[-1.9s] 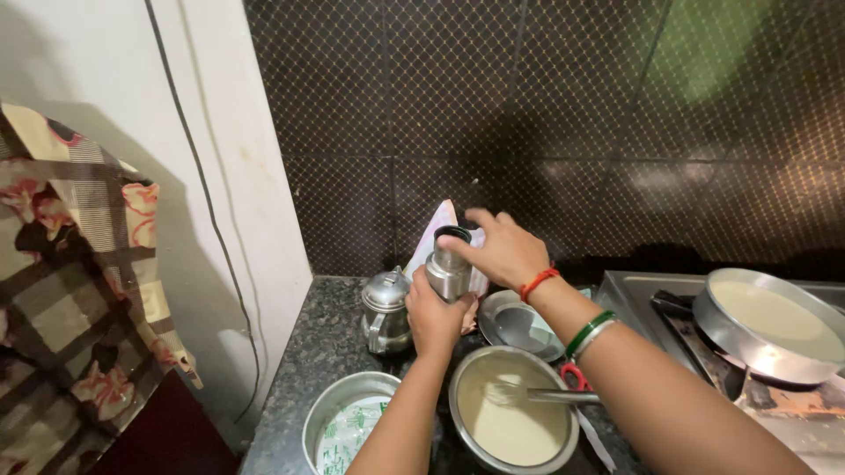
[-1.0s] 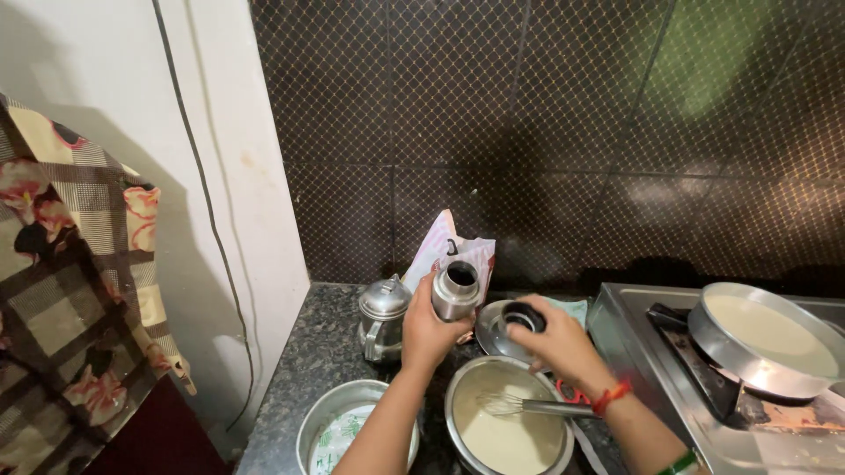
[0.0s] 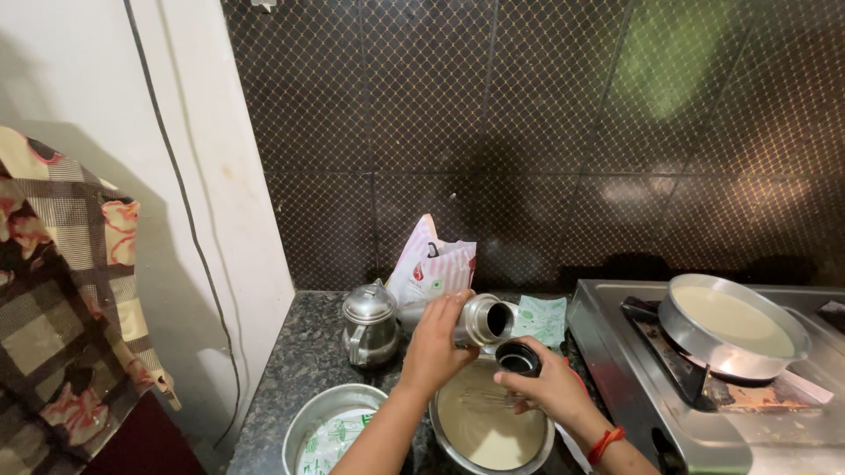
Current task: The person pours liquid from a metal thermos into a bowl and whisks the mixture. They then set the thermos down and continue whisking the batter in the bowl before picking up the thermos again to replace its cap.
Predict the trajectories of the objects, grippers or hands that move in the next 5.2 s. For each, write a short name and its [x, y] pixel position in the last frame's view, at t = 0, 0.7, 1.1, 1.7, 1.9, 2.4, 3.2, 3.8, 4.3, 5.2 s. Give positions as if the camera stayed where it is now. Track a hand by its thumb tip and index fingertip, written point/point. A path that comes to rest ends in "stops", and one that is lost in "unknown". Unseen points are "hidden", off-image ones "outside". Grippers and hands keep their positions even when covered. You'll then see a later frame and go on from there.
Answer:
steel thermos bottle: [453, 321] [456, 295] [444, 276] [422, 279] [422, 283] [421, 287] [417, 288] [416, 287] [418, 288] [439, 275]
black and steel thermos cap: [516, 362] [522, 341] [515, 343] [497, 343] [495, 344] [494, 347] [494, 351] [496, 352] [499, 348] [506, 340]
left hand: [474, 349]/[469, 292] [479, 322]/[469, 259] [471, 308]/[470, 250] [440, 315]/[451, 261] [441, 321]/[452, 267] [437, 324]/[454, 273] [438, 329]/[454, 280] [437, 328]/[454, 281] [445, 326]/[448, 269] [465, 293]/[432, 234]
right hand: [497, 377]/[502, 355] [499, 354]/[509, 332] [496, 361]/[500, 343] [479, 364]/[484, 333] [478, 364]/[483, 336] [475, 366]/[480, 338] [476, 370]/[478, 339] [477, 372]/[481, 339] [481, 371]/[482, 341] [506, 366]/[490, 313]

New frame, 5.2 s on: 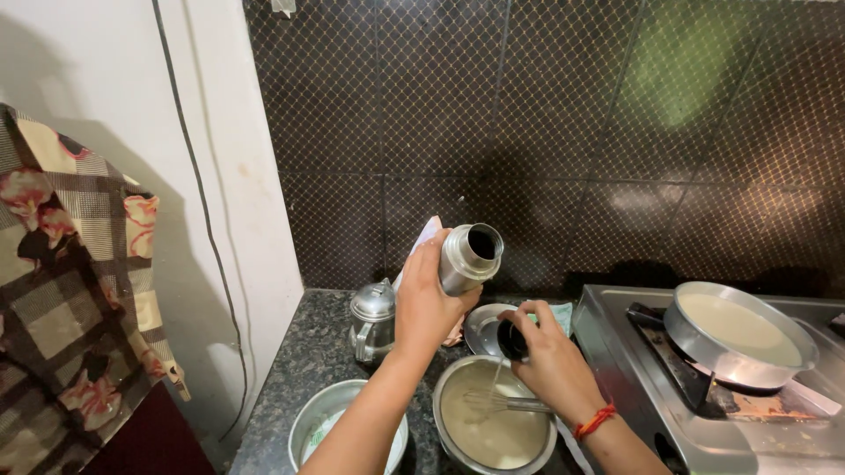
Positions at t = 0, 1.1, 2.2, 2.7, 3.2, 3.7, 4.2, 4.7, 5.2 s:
steel thermos bottle: [452, 270] [435, 302] [434, 306] [433, 306] [436, 313] [434, 318] [434, 331] stops
black and steel thermos cap: [515, 339] [507, 316] [472, 269] [446, 265] stops
metal wire whisk: [516, 404] [516, 404] [516, 404] [516, 404] [516, 404] [516, 404] [514, 407] [504, 399] [528, 427]
left hand: [476, 289]/[446, 230] [459, 318]/[423, 276] [456, 323]/[420, 281] [456, 321]/[418, 287] [451, 333]/[408, 300] [452, 370]/[396, 358] [451, 382]/[429, 386] [455, 384]/[450, 384] [455, 388]/[455, 373]
right hand: [515, 364]/[501, 311] [494, 340]/[496, 298] [460, 283]/[469, 253] [433, 284]/[444, 247] [429, 294]/[456, 233] [492, 349]/[508, 319] [521, 418]/[531, 390] [521, 389]/[522, 391] [522, 415]/[522, 426]

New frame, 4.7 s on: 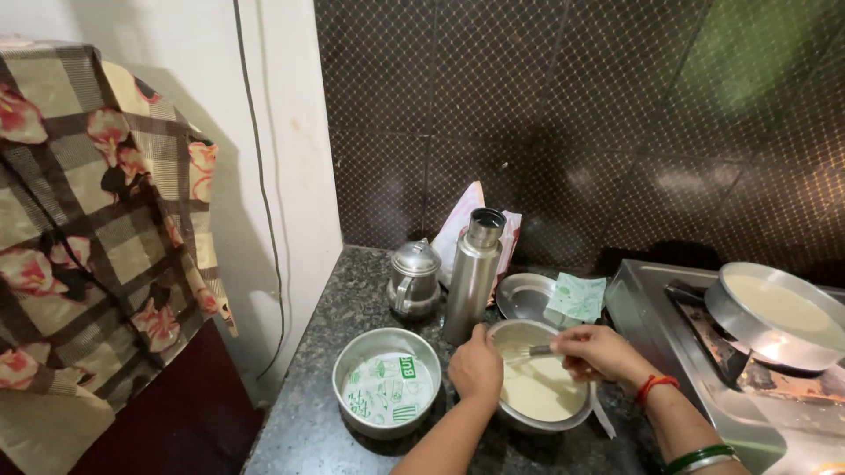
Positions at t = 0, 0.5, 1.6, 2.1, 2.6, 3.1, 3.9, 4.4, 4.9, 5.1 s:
metal wire whisk: [539, 351] [560, 376] [601, 355] [612, 354] [605, 345] [592, 342] [597, 388] [600, 392] [596, 384] [556, 352]
left hand: [490, 336]/[485, 336] [491, 339]/[491, 326] [498, 344]/[496, 329] [506, 346]/[505, 331] stops
right hand: [555, 345]/[554, 349] [553, 368]/[552, 379] [584, 367]/[590, 376] [596, 354]/[599, 364] [591, 357]/[598, 375] [578, 353]/[581, 363] [573, 390]/[575, 400] [579, 397]/[582, 406] [579, 383]/[584, 390] [542, 352]/[546, 361]

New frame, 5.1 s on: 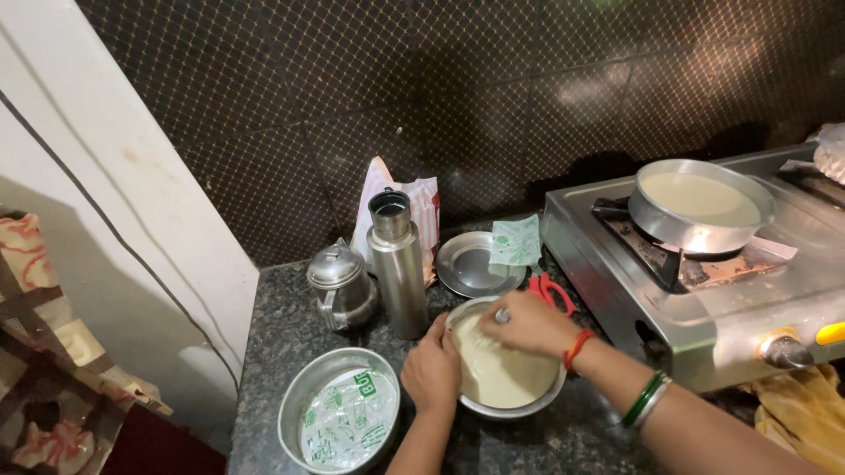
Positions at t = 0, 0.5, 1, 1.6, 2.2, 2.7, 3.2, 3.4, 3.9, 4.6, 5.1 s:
metal wire whisk: [490, 331] [492, 329] [495, 345] [525, 359] [546, 335] [543, 349] [544, 351] [506, 315] [500, 322] [502, 356] [518, 354]
right hand: [482, 327]/[489, 332] [486, 322]/[490, 329] [494, 330]/[487, 347] [512, 360]/[515, 370] [536, 331]/[549, 347] [528, 350]/[533, 356] [531, 354]/[534, 361] [493, 309]/[494, 310] [487, 317]/[488, 320] [491, 362]/[495, 374] [504, 355]/[509, 362]

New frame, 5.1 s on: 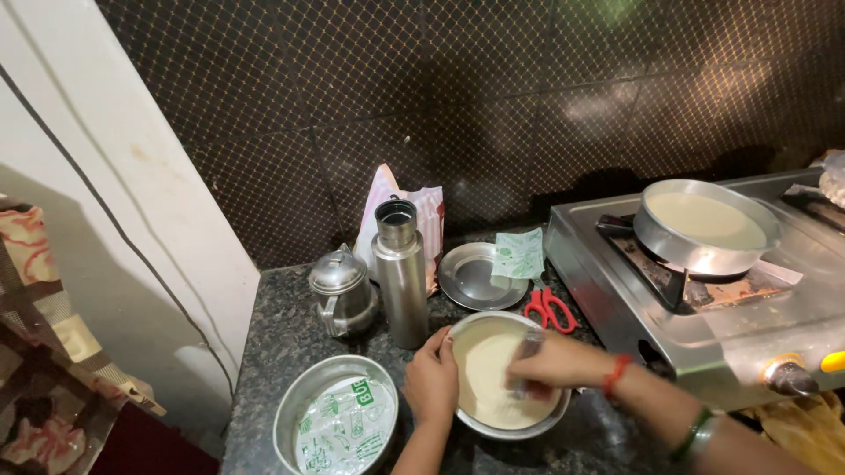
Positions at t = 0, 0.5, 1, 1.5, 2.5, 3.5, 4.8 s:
metal wire whisk: [523, 368] [535, 363] [539, 353] [534, 350] [540, 350] [538, 368] [500, 344]
right hand: [509, 369]/[514, 376] [526, 354]/[532, 367] [527, 342]/[532, 354] [521, 345]/[524, 347] [525, 351]/[539, 358] [528, 366]/[533, 374] [489, 334]/[490, 344]

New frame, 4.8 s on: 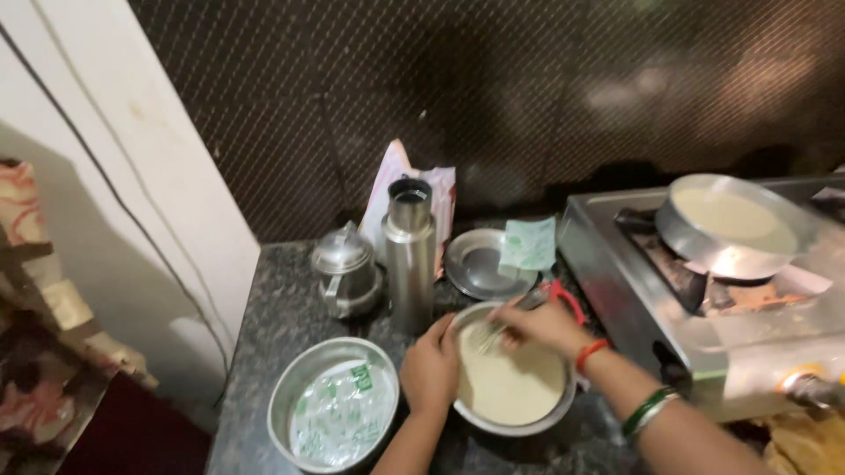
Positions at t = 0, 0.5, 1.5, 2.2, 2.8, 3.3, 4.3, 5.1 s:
metal wire whisk: [506, 325] [511, 335] [532, 318] [492, 349] [521, 368] [528, 365] [552, 343] [494, 336]
right hand: [495, 314]/[495, 325] [505, 329]/[504, 339] [519, 313]/[528, 323] [482, 341]/[479, 346] [504, 367]/[505, 380] [515, 369]/[521, 375] [541, 343]/[548, 352] [484, 335]/[480, 339]

